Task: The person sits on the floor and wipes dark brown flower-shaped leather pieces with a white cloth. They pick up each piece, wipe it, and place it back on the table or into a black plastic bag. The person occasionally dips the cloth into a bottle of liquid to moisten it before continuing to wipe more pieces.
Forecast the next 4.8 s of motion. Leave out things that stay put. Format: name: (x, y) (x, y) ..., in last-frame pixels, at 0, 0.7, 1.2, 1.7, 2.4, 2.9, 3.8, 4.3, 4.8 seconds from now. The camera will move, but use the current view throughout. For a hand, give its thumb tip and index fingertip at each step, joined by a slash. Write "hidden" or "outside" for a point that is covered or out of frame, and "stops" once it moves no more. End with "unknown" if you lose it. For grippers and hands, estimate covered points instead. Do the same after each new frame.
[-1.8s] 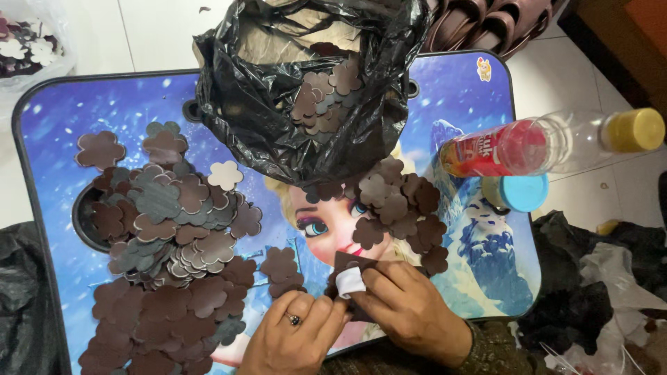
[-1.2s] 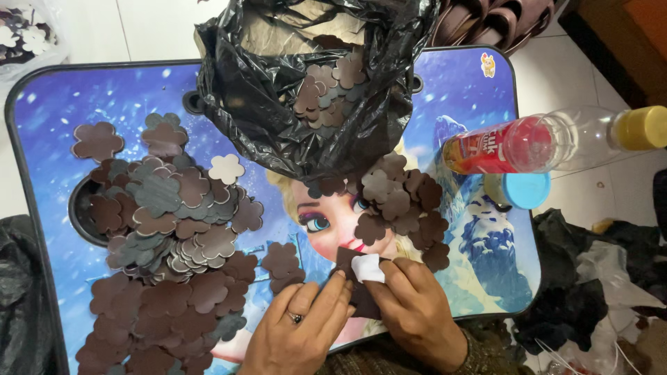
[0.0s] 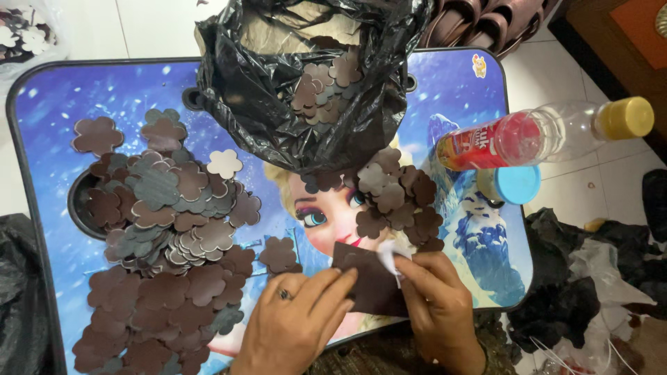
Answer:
white cloth: (392, 255) (339, 299) (351, 285) (386, 281) (350, 288) (408, 282) (367, 283) (383, 267) (366, 275)
rectangular brown leather sheet: (373, 281) (381, 275) (381, 279) (374, 292) (383, 283) (375, 292) (383, 289) (384, 283) (393, 275)
dark brown leather flower piece: (365, 281) (350, 279) (349, 289) (358, 290) (357, 291) (356, 292) (359, 300) (363, 288) (367, 289)
left hand: (344, 302)/(347, 271) (345, 261)/(349, 235) (350, 263)/(349, 247) (355, 284)/(361, 264) (339, 276)/(354, 267) (355, 279)/(358, 264) (246, 304)/(242, 283) (355, 325)/(350, 288) (354, 318)/(349, 286)
right hand: (399, 279)/(392, 263) (363, 319)/(349, 300) (370, 303)/(359, 291) (397, 301)/(393, 287) (365, 310)/(355, 293) (419, 296)/(405, 291) (385, 307)/(377, 293) (393, 290)/(384, 272) (379, 303)/(370, 276)

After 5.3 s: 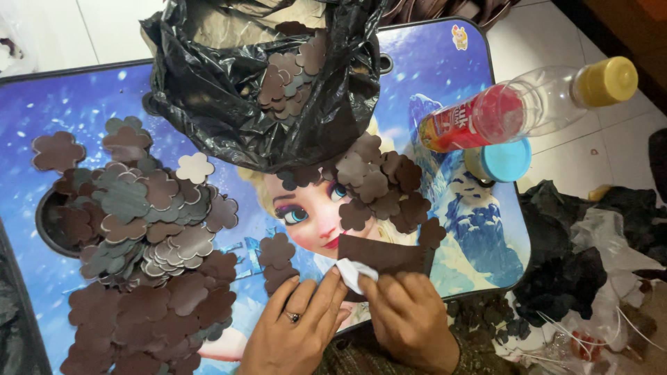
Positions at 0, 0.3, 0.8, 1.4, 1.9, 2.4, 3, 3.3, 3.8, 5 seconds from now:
white cloth: (353, 274) (384, 256) (394, 254) (344, 252) (601, 143) (600, 69) (613, 65) (618, 64) (629, 61) (338, 251)
rectangular brown leather sheet: (384, 262) (373, 272) (376, 271) (368, 269) (349, 239) (344, 234) (337, 236) (339, 236) (356, 241) (354, 232)
plastic bottle with red label and yellow cap: (525, 107) (525, 107) (525, 107) (525, 107) (525, 107) (525, 107) (544, 156) (520, 138) (524, 110) (524, 110)
dark brown leather flower piece: (360, 280) (362, 281) (366, 278) (358, 280) (338, 247) hidden hidden hidden (344, 245) hidden
left hand: (342, 313)/(339, 277) (345, 314)/(347, 282) (355, 317)/(358, 281) (346, 309)/(346, 275) (319, 264)/(320, 244) (322, 247)/(322, 228) (321, 247)/(321, 227) (319, 250)/(319, 229) (334, 262)/(328, 239) (322, 244)/(327, 230)
right hand: (375, 293)/(364, 272) (395, 267)/(383, 249) (403, 262)/(393, 249) (375, 275)/(358, 249) (603, 181)/(628, 150) (626, 104)/(638, 66) (649, 108)/(606, 99) (652, 132)/(626, 109) (652, 92)/(661, 75) (355, 272)/(345, 249)

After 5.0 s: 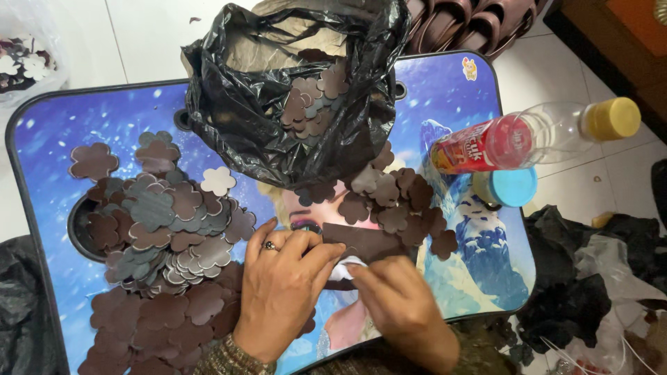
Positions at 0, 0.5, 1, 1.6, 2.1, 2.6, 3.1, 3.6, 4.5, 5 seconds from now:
white cloth: (347, 268) (366, 259) (347, 250) (382, 254) (340, 247) (353, 256) (368, 227) (369, 263) (368, 292) (375, 290)
rectangular brown leather sheet: (363, 250) (361, 257) (361, 249) (362, 260) (360, 244) (368, 250) (363, 260) (375, 261) stops
left hand: (333, 260)/(338, 247) (334, 262)/(336, 247) (332, 259)/(327, 252) (333, 261)/(332, 248) (336, 271)/(319, 243) (336, 275)/(336, 258) (334, 277)/(336, 273) (237, 311)/(226, 281) (369, 299)/(363, 275) (359, 321)/(362, 261)
right hand: (362, 290)/(354, 267) (381, 277)/(377, 260) (360, 273)/(357, 249) (396, 269)/(390, 260) (362, 281)/(348, 245) (376, 273)/(371, 257) (384, 245)/(385, 233) (391, 265)/(378, 264) (364, 315)/(354, 290) (380, 304)/(388, 255)

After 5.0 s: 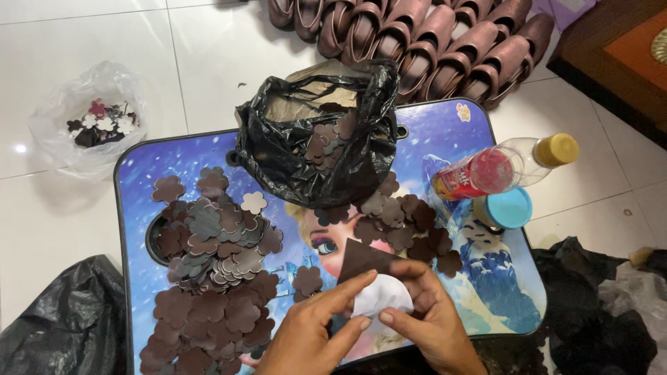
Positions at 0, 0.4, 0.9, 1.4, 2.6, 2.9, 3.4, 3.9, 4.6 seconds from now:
white cloth: (381, 300) (379, 316) (374, 328) (376, 311) (449, 246) (540, 208) (581, 151) (621, 160) (625, 185)
plastic bottle with red label and yellow cap: (502, 168) (502, 168) (502, 168) (502, 168) (502, 168) (502, 168) (502, 168) (518, 171) (496, 191)
dark brown leather flower piece: hidden hidden hidden hidden hidden (272, 249) (268, 248) (320, 260) (350, 284)
left hand: (364, 324)/(367, 271) (368, 330)/(380, 285) (364, 342)/(369, 290) (360, 313)/(353, 280) (294, 280)/(291, 263) (276, 263)/(267, 242) (258, 238)/(251, 225) (303, 259)/(299, 239) (346, 294)/(342, 268)
right hand: (388, 316)/(395, 272) (380, 346)/(387, 267) (376, 347)/(367, 327) (384, 324)/(372, 319) (445, 262)/(442, 241) (524, 226)/(525, 201) (568, 166)/(582, 148) (578, 157)/(603, 157) (606, 187)/(602, 181)

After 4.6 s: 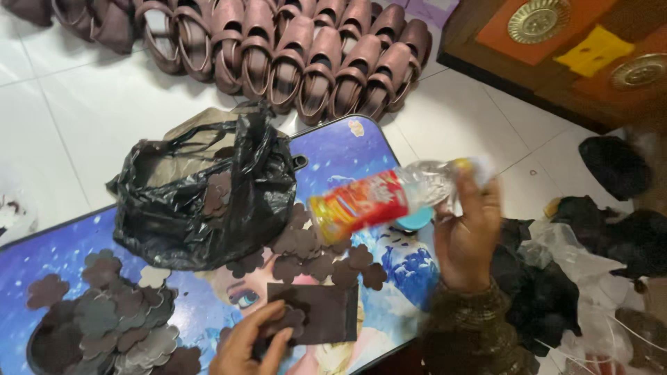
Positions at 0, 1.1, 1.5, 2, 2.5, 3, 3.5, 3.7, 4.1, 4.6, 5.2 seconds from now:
white cloth: (482, 170) (299, 309) (316, 311) (318, 331) (320, 325) (338, 325) (347, 314) (341, 315) (299, 334) (302, 341) (317, 334)
plastic bottle with red label and yellow cap: (391, 197) (369, 177) stops
dark brown leather flower piece: (289, 320) (297, 322) (304, 321) (305, 317) (305, 320) (304, 320) (308, 318) (301, 317) (291, 320) (291, 323) (292, 325)
left hand: (286, 332)/(276, 306) (302, 356)/(296, 332) (298, 361)/(297, 328) (297, 366)/(301, 327) (295, 367)/(300, 327) (297, 344)/(297, 316) (295, 319)/(287, 313) (288, 316)/(279, 314) (286, 316)/(280, 303) stops
right hand: (468, 175)/(466, 170) (318, 332)/(298, 306) (329, 333)/(315, 310) (328, 345)/(320, 333) (329, 342)/(318, 329) (348, 338)/(336, 326) (348, 329)/(340, 318) (342, 330)/(334, 316) (314, 348)/(296, 330) (321, 363)/(302, 340) (329, 350)/(315, 335)

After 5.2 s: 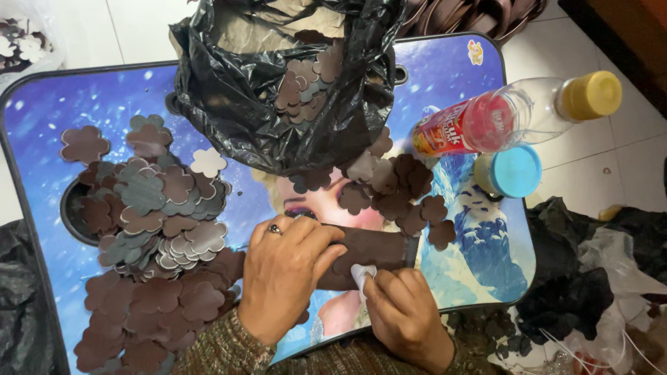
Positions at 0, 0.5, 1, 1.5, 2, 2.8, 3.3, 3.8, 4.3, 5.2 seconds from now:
white cloth: (363, 275) (395, 270) (390, 271) (376, 264) (364, 248) (374, 251) (368, 272) (383, 277) (374, 245) (351, 278)
dark brown leather flower piece: (346, 261) (352, 256) (359, 255) (360, 257) (355, 256) (357, 256) (357, 256) (365, 262) (355, 258) (358, 256)
left hand: (341, 251)/(336, 238) (344, 257)/(344, 242) (350, 272)/(351, 259) (346, 296)/(347, 271) (344, 293)/(347, 264) (349, 295)/(349, 263) (348, 294)/(349, 262) (352, 288)/(354, 261) (337, 276)/(329, 260) (340, 264)/(346, 243)
right hand: (370, 295)/(364, 277) (394, 284)/(387, 269) (391, 282)/(387, 266) (378, 275)/(371, 255) (374, 274)/(364, 247) (380, 277)/(376, 258) (376, 299)/(373, 274) (391, 293)/(386, 277) (384, 267)/(374, 242) (358, 298)/(352, 278)

